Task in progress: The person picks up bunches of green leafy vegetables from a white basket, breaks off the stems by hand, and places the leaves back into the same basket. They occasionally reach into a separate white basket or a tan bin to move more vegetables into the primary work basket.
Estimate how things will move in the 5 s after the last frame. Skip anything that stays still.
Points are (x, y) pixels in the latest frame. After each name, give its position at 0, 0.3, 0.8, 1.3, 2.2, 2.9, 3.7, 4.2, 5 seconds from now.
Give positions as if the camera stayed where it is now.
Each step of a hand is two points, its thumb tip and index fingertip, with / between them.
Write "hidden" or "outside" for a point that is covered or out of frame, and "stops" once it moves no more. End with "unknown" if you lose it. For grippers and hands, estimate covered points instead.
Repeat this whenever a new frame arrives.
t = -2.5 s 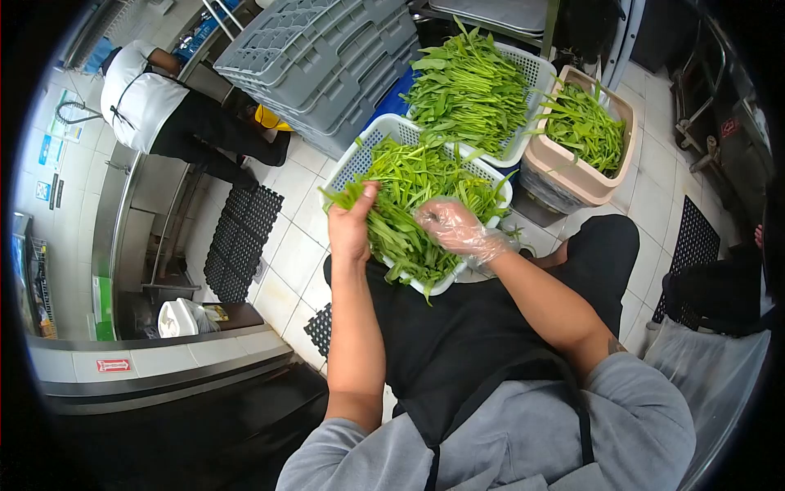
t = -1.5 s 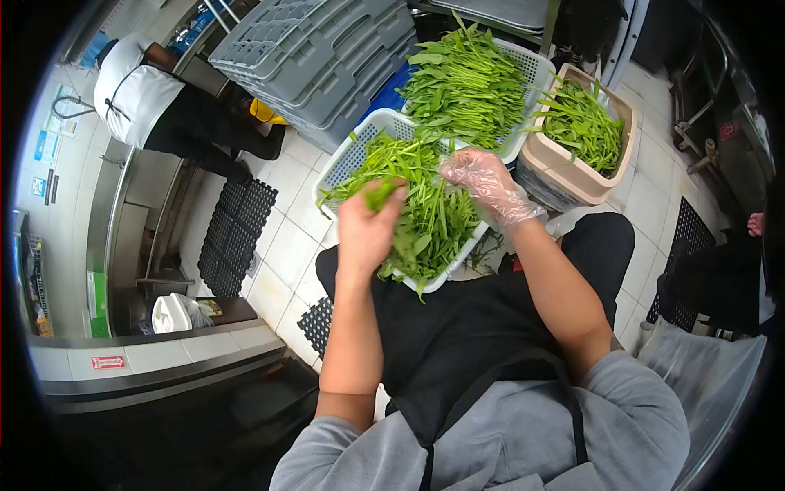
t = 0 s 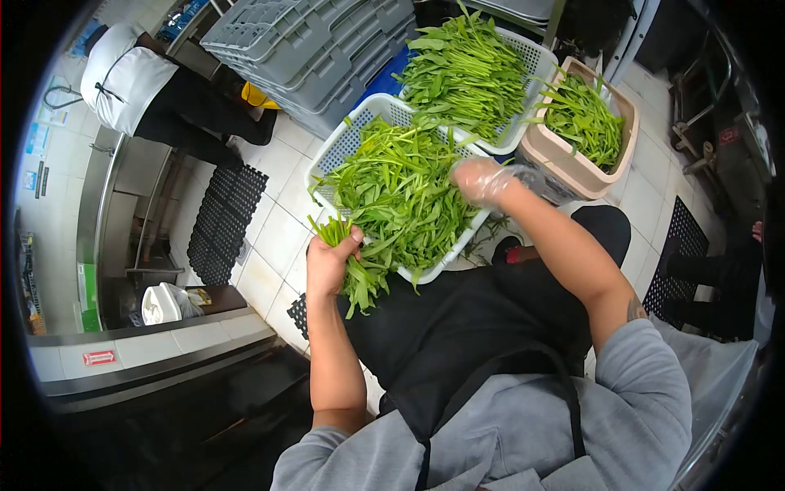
thick bunch of leafy green stalks: (353, 261) (368, 256) (381, 245) (397, 239) (391, 208) (352, 253) (364, 224) (414, 204) (419, 192)
left hand: (359, 233)/(358, 231) (375, 222)/(376, 223) (385, 212)/(385, 210) (402, 214)/(396, 205) (404, 189)/(397, 183) (360, 226)/(354, 220) (362, 189)/(354, 181) (408, 191)/(405, 177) (424, 181)/(418, 170)
right hand: (467, 185)/(468, 183) (466, 182)/(465, 179) (456, 193)/(457, 180) (410, 128)/(404, 116) (420, 177)/(424, 173) (467, 192)/(468, 188) (410, 133)/(414, 129) (421, 146)/(424, 148) (451, 150)/(452, 149)

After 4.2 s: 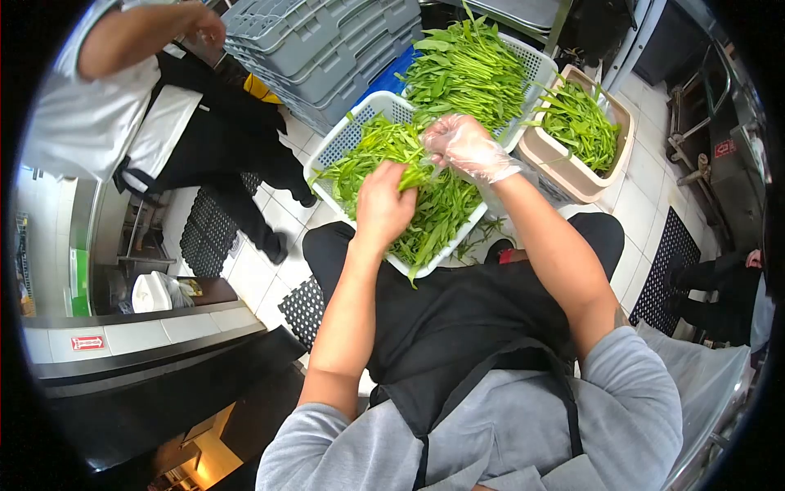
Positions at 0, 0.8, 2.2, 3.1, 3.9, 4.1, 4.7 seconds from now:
thick bunch of leafy green stalks: (413, 196) (419, 186) (353, 243) (391, 181) (331, 256) (353, 244) (391, 206)
left hand: (409, 184)/(406, 170) (424, 174)/(418, 164) (359, 212)/(355, 208) (415, 162)/(404, 158) (338, 220)/(337, 229) (366, 213)/(364, 220) (402, 173)/(402, 175)
right hand: (423, 140)/(426, 143) (452, 145)/(453, 145) (466, 198)/(472, 192) (424, 153)/(432, 156) (444, 156)/(463, 161) (455, 169)/(461, 169) (439, 175)/(440, 167)

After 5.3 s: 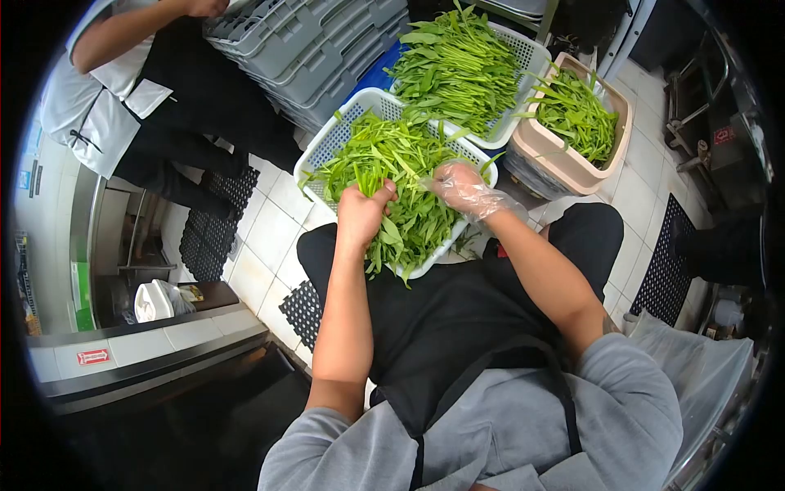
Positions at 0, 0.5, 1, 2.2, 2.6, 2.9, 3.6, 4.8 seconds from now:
thick bunch of leafy green stalks: (381, 218) (387, 207) (325, 233) (368, 220) (377, 215) (389, 212) (365, 220) (353, 213)
left hand: (391, 184)/(392, 187) (394, 173)/(395, 174) (308, 199)/(309, 201) (376, 190)/(371, 186) (384, 187)/(379, 176) (395, 189)/(389, 184) (366, 195)/(358, 184) (343, 178)/(344, 174)
right hand: (426, 185)/(444, 190) (414, 192)/(421, 177) (462, 196)/(456, 188) (443, 157)/(437, 147) (431, 165)/(421, 133) (412, 170)/(406, 152) (423, 169)/(425, 173) (468, 184)/(459, 177)

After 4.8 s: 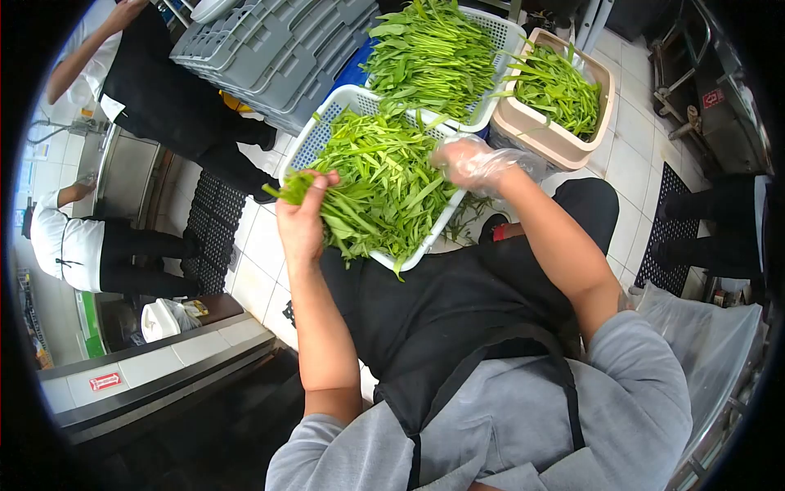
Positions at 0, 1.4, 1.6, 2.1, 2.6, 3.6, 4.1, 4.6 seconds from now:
thick bunch of leafy green stalks: (334, 211) (339, 221) (318, 218) (356, 204) (329, 203) (348, 162) (330, 211) (302, 253)
left hand: (320, 178)/(321, 174) (338, 194)/(334, 186) (315, 188)/(309, 178) (370, 177)/(367, 166) (309, 174)/(312, 167) (362, 144)/(354, 137) (334, 174)/(328, 175) (288, 221)/(289, 222)
right hand: (451, 170)/(440, 164) (387, 153)/(392, 151) (391, 154)/(391, 146) (395, 138)/(395, 124) (430, 166)/(435, 161) (375, 112)/(382, 107) (364, 134)/(366, 121) (450, 177)/(447, 174)

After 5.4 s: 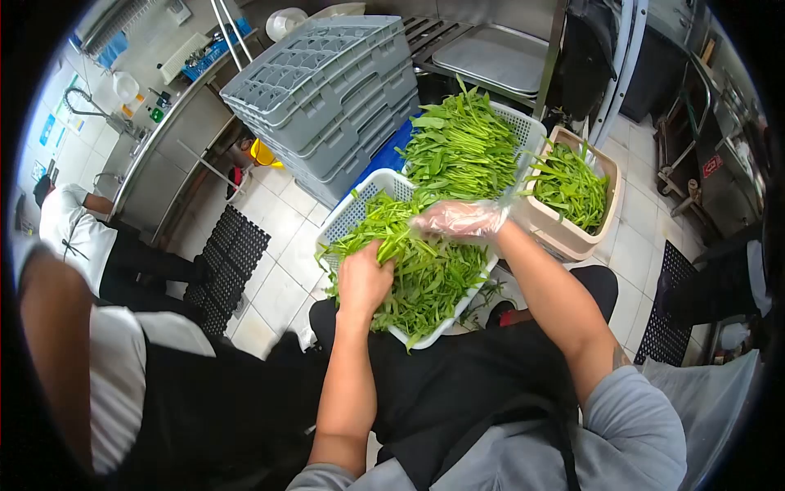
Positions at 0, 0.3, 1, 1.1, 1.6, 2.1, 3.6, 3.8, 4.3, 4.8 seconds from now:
thick bunch of leafy green stalks: (390, 268) (384, 268) (393, 264) (399, 267) (407, 118) (476, 137) hidden hidden hidden hidden
left hand: (392, 260)/(383, 245) (387, 262)/(380, 253) (406, 246)/(401, 234) (405, 248)/(399, 233) (419, 104)/(413, 99) (505, 151)/(494, 121) (420, 309)/(402, 274) (419, 308)/(403, 275) (429, 267)/(406, 232) (375, 233)/(365, 220)
right hand: (417, 225)/(424, 234) (409, 244)/(410, 231) (434, 202)/(428, 205) (456, 206)/(449, 210) (479, 260)/(478, 258) (468, 272)/(477, 268) (446, 275)/(447, 248) (437, 289)/(437, 255) (442, 252)/(445, 238) (445, 251)/(447, 236)

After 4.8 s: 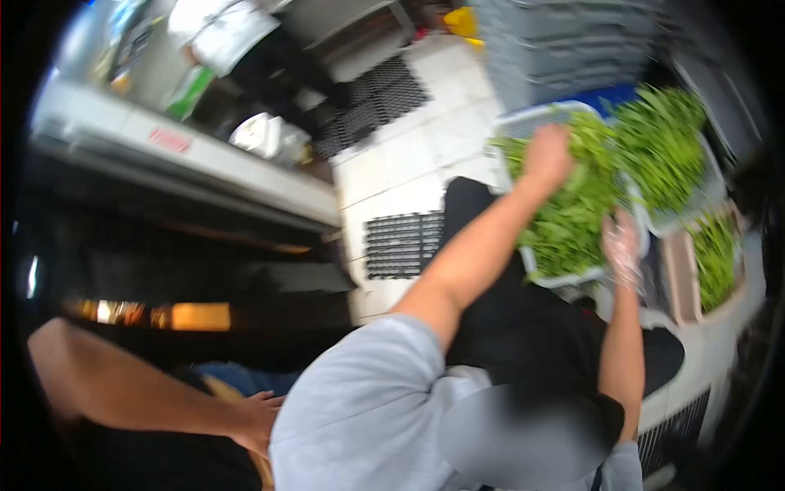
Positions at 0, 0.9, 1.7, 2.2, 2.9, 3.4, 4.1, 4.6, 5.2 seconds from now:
small bunch of leafy green stalks: hidden hidden hidden (583, 162) (596, 167) (599, 225) (577, 172) (570, 186) (566, 139)
left hand: (567, 155)/(565, 137) (561, 145)/(555, 139) (591, 164)/(594, 149) (583, 158)/(585, 149) (582, 128)/(585, 129) (596, 204)/(598, 202) (564, 130)/(558, 127) (588, 180)/(590, 167) (555, 99)/(558, 94)
right hand: (608, 218)/(616, 206) (611, 237)/(616, 232) (610, 238)/(614, 237) (611, 239)/(614, 242) (629, 225)/(638, 217) (602, 196)/(592, 198) (601, 227)/(610, 218) (598, 240)/(603, 238) (619, 206)/(628, 200)

